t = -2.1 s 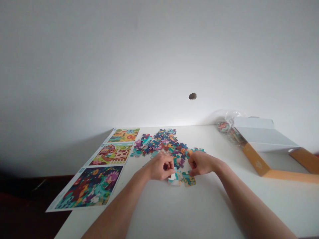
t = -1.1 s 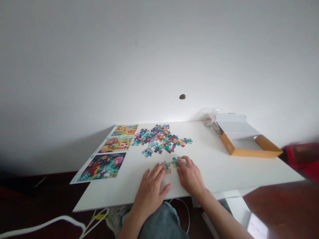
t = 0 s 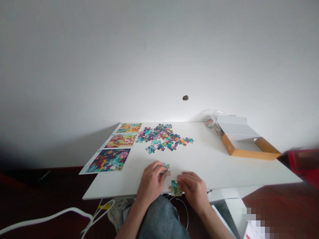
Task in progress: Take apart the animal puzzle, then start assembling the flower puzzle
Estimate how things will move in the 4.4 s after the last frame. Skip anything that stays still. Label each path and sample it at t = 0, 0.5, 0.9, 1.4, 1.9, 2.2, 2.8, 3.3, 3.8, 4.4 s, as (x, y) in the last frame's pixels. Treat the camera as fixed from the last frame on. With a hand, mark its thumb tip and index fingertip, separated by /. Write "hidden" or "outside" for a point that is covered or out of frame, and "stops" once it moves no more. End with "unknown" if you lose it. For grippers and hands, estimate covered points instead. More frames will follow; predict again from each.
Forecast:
white flower edge puzzle piece: (166, 169) (167, 169) (166, 165) (165, 164) (165, 164) (165, 164) (165, 164) (166, 162) (163, 164) (166, 162)
yellow-green edge puzzle piece: (175, 188) (174, 172) (173, 163) (172, 164) (173, 163) (173, 163) (172, 163) (173, 162) (170, 164) (173, 161)
left hand: (164, 174)/(168, 171) (164, 174)/(168, 171) (162, 170)/(166, 167) (161, 169)/(166, 164) stops
right hand: (180, 182)/(175, 182) (174, 193)/(176, 188) (173, 162)/(176, 163) (170, 164)/(173, 159) (171, 164)/(174, 156) stops

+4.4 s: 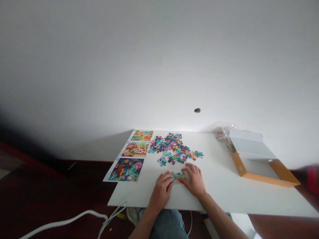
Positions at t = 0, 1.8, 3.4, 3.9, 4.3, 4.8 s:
right hand: (181, 179)/(182, 171) (181, 177)/(183, 171) (182, 177)/(183, 172) (184, 176)/(183, 171) (185, 169)/(182, 165) (186, 156)/(183, 154)

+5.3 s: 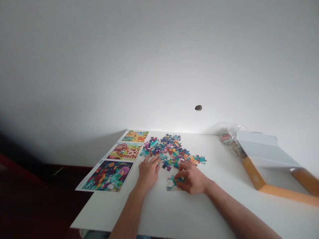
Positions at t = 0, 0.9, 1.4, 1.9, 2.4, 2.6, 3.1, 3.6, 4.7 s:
light teal puzzle piece: (161, 157) (160, 158) (171, 172) (170, 176) (174, 168) (174, 168) (173, 170) (172, 167) (159, 165)
left hand: (156, 166)/(162, 158) (158, 161)/(160, 151) (169, 165)/(170, 164) (171, 170)/(170, 166) (170, 168)/(170, 168) (170, 168)/(170, 169) (171, 174)/(169, 174) (168, 169)/(169, 169) (168, 179)/(172, 172)
right hand: (178, 184)/(176, 180) (179, 171)/(175, 170) (176, 177)/(175, 172) (175, 181)/(176, 180) (177, 170)/(181, 175) (177, 172)/(181, 176) (177, 177)/(179, 177) (178, 169)/(178, 173) (182, 166)/(181, 159)

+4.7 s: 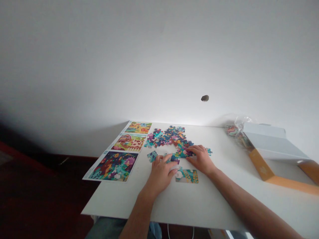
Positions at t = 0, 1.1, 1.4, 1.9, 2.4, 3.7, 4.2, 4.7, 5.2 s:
purple and teal flower puzzle piece: (182, 153) (185, 150) (185, 155) (179, 161) (180, 160) (169, 167) (173, 176) stops
left hand: (174, 170)/(178, 163) (185, 191)/(190, 173) (175, 166)/(179, 155) (174, 167)/(177, 156) (174, 168)/(177, 155) (166, 165)/(167, 162) (171, 171)/(171, 172) (176, 181)/(179, 173) (176, 180)/(179, 175)
right hand: (187, 157)/(186, 151) (190, 154)/(189, 143) (188, 159)/(186, 146) (187, 161)/(180, 153) (185, 161)/(180, 153) (182, 183)/(177, 164) (183, 185)/(179, 169) stops

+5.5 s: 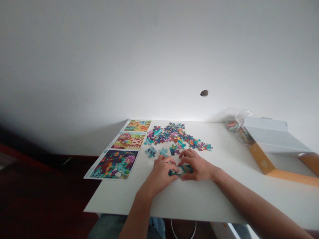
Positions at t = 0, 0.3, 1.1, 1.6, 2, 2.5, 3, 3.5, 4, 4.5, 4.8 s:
light teal puzzle piece: (163, 152) (163, 152) (163, 152) (163, 152) (164, 152) (163, 152) (167, 153) (178, 159) (179, 156) stops
left hand: (177, 177)/(180, 174) (177, 177)/(179, 173) (178, 172)/(179, 168) (173, 160)/(176, 161) (160, 157)/(162, 148) (161, 157)/(163, 148) (162, 154)/(164, 149) (172, 156)/(174, 153) (172, 156)/(176, 150) stops
right hand: (183, 181)/(179, 167) (183, 181)/(179, 167) (182, 181)/(182, 168) (182, 180)/(180, 167) (183, 162)/(181, 151) (185, 159)/(181, 153) (183, 170)/(180, 163) (181, 170)/(181, 160) (182, 165)/(181, 151) stops

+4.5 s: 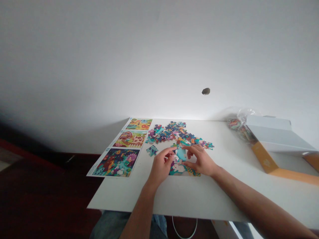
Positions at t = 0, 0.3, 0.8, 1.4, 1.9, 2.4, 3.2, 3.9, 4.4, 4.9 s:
light teal puzzle piece: (181, 154) (181, 154) (181, 154) (169, 150) (164, 153) (171, 154) (171, 154) (171, 154) (177, 159) (180, 160)
left hand: (173, 155)/(177, 148) (173, 156)/(177, 148) (172, 156)/(177, 148) (164, 152)/(165, 146) (159, 156)/(160, 150) (167, 157)/(165, 154) (166, 156)/(166, 154) (166, 156)/(165, 154) (171, 159)/(171, 157) (176, 161)/(177, 156)
right hand: (183, 163)/(182, 150) (183, 163)/(182, 150) (183, 164)/(182, 150) (185, 182)/(178, 158) (185, 180)/(180, 165) (185, 182)/(179, 167) (185, 180)/(181, 167) (185, 180)/(181, 167) (184, 170)/(179, 152) (183, 171)/(181, 156)

